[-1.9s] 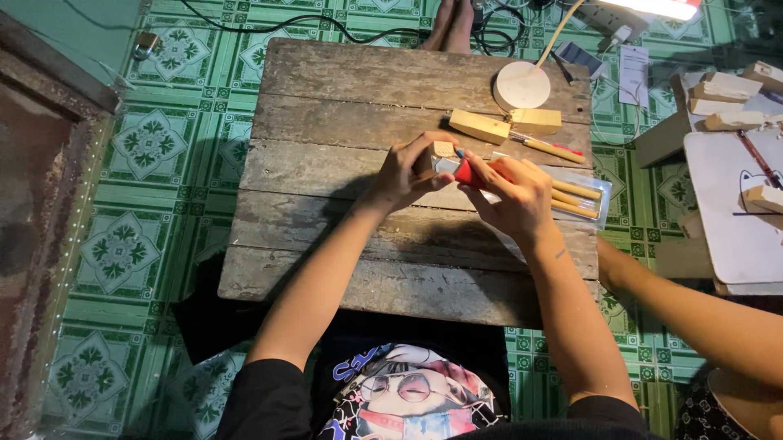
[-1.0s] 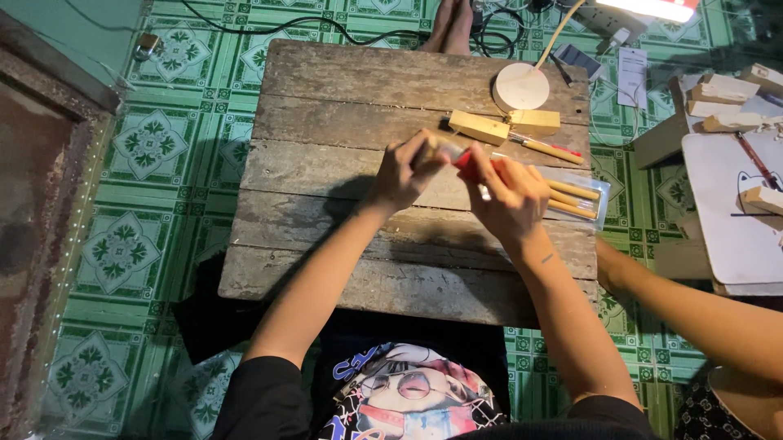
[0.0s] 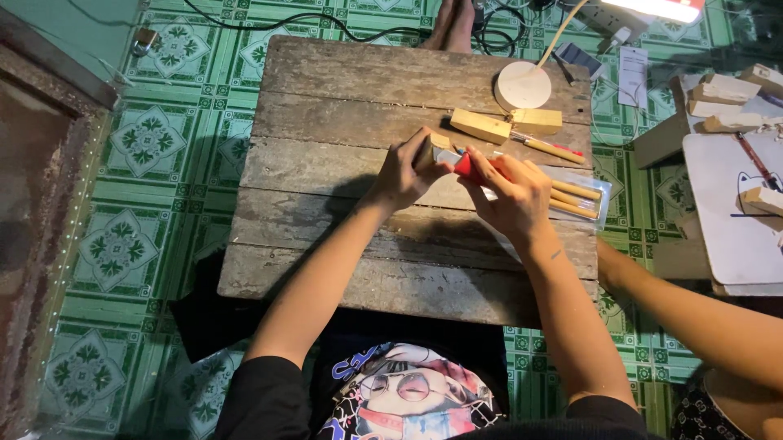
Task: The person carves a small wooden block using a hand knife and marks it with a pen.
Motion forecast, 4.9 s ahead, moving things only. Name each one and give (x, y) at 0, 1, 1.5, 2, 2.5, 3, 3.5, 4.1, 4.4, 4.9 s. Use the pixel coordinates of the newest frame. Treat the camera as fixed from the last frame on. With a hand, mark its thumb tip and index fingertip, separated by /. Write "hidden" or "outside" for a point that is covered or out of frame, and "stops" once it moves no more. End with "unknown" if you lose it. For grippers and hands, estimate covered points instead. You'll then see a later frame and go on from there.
left hand: (460, 167)/(439, 155) (466, 171)/(440, 154) (456, 155)/(435, 158) (460, 167)/(440, 159) (456, 157)/(430, 152) (458, 157)/(434, 133) (453, 167)/(435, 152) (457, 153)/(428, 148) (460, 162)/(431, 153) (455, 161)/(438, 151)
right hand: (465, 176)/(467, 150) (466, 178)/(464, 151) (468, 169)/(471, 141) (469, 178)/(468, 152) (466, 175)/(467, 148) (474, 165)/(479, 138) (464, 177)/(463, 151) (467, 170)/(469, 145) (468, 170)/(471, 143) (466, 176)/(466, 150)

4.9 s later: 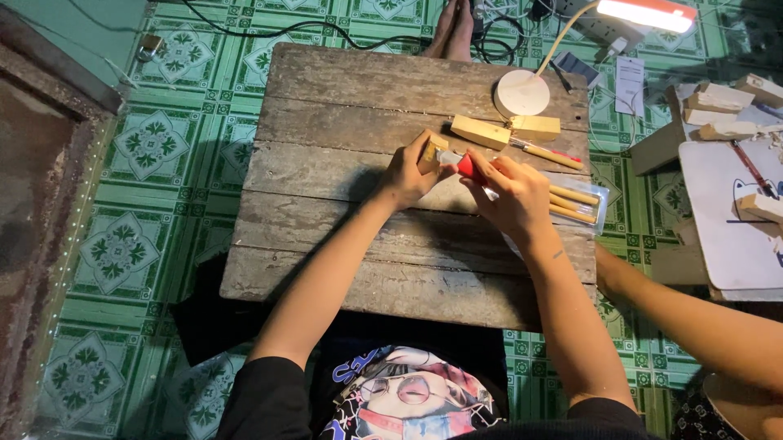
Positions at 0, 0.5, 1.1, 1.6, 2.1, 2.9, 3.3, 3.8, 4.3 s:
right hand: (468, 180)/(467, 154) (473, 169)/(475, 145) (466, 182)/(465, 157) (465, 177)/(468, 150) (473, 169)/(482, 144) (469, 179)/(469, 151) (471, 167)/(477, 140) (470, 181)/(470, 157) (468, 174)/(471, 148)

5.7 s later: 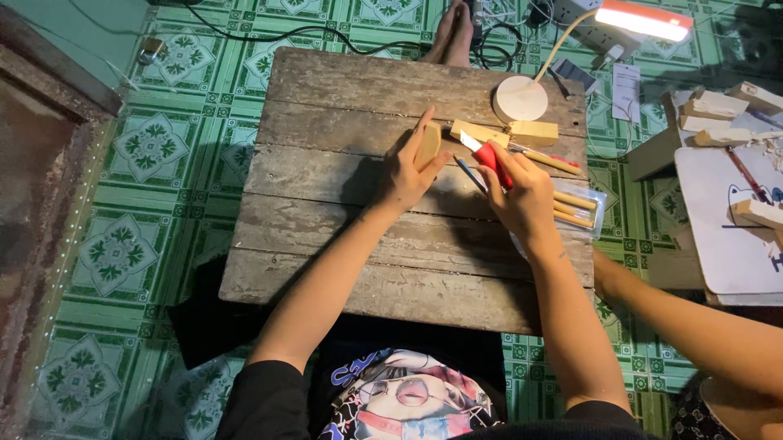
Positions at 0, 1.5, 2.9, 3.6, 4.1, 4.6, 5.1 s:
red-handled carving knife: (487, 156) (462, 170) (462, 171) (463, 163) (461, 171) (463, 168) (469, 160)
left hand: (448, 155)/(433, 111) (454, 163)/(443, 151) (458, 163)/(448, 150) (453, 152)/(440, 159) (454, 160)/(445, 157) stops
right hand: (482, 167)/(488, 143) (463, 184)/(462, 160) (463, 184)/(462, 161) (461, 175)/(468, 150) (460, 184)/(461, 160) (463, 180)/(465, 157) (466, 173)/(474, 148)

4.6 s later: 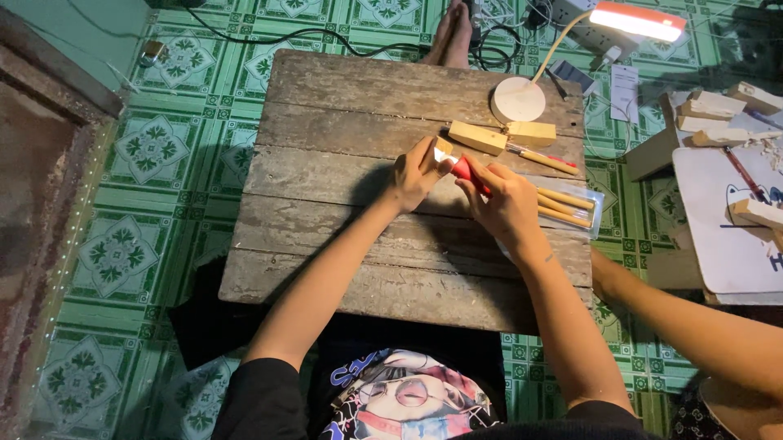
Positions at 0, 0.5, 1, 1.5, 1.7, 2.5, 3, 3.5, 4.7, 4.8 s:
left hand: (457, 155)/(441, 156) (459, 157)/(445, 158) (456, 169)/(443, 154) (454, 161)/(438, 156) (453, 172)/(439, 145) (456, 172)/(443, 144) (442, 173)/(436, 151) (451, 178)/(442, 149) (453, 169)/(445, 146) (451, 167)/(442, 151)

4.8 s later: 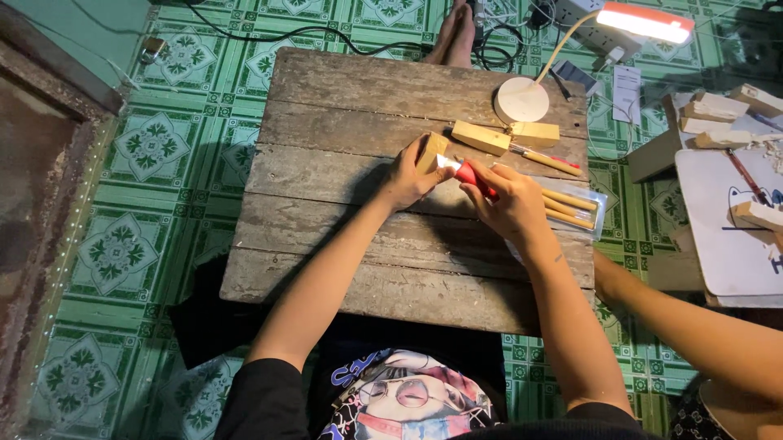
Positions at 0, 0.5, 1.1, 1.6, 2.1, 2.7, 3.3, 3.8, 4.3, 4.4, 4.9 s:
red-handled carving knife: (466, 172) (467, 169) (470, 169) (466, 170) (465, 167) (485, 158) (475, 163) (463, 171) stops
left hand: (454, 167)/(445, 151) (457, 162)/(436, 148) (456, 163)/(446, 162) (461, 165)/(444, 162) (453, 160)/(429, 162) (449, 164)/(440, 140) (450, 156)/(435, 138) (452, 172)/(442, 141) (451, 167)/(443, 146) (456, 167)/(442, 146) (452, 163)/(438, 142)
right hand: (467, 187)/(466, 164) (468, 184)/(469, 160) (470, 183)/(471, 159) (469, 184)/(469, 160) (469, 180)/(472, 153) (478, 170)/(488, 144) (471, 176)/(478, 146) (461, 187)/(463, 160) stops

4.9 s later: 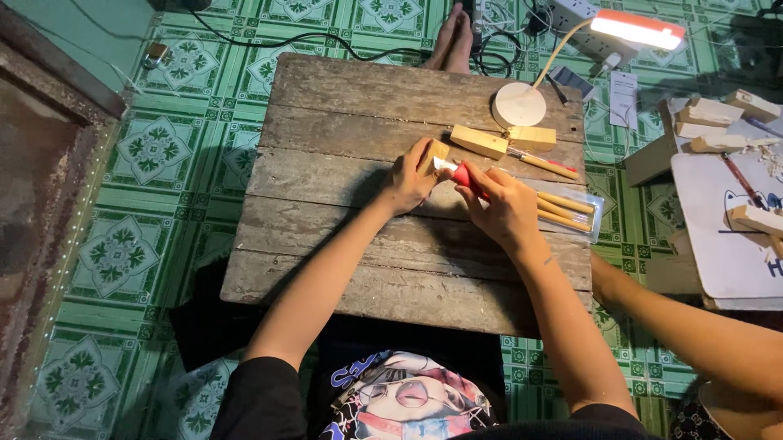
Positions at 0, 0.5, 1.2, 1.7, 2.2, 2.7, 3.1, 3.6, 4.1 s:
red-handled carving knife: (461, 175) (468, 170) (463, 177) (462, 174) (466, 172) (463, 179) (463, 179) (488, 162) (464, 176)
left hand: (451, 166)/(437, 145) (455, 168)/(445, 159) (455, 176)/(442, 155) (456, 172)/(440, 157) (455, 175)/(438, 157) (454, 177)/(445, 154) (454, 178)/(448, 154) (447, 183)/(449, 155) (446, 179)/(448, 157)
right hand: (462, 187)/(463, 165) (468, 182)/(471, 157) (465, 191)/(462, 168) (462, 189)/(463, 165) (466, 187)/(467, 162) (465, 192)/(462, 169) (466, 193)/(463, 170) (483, 174)/(489, 150) (465, 191)/(466, 166)

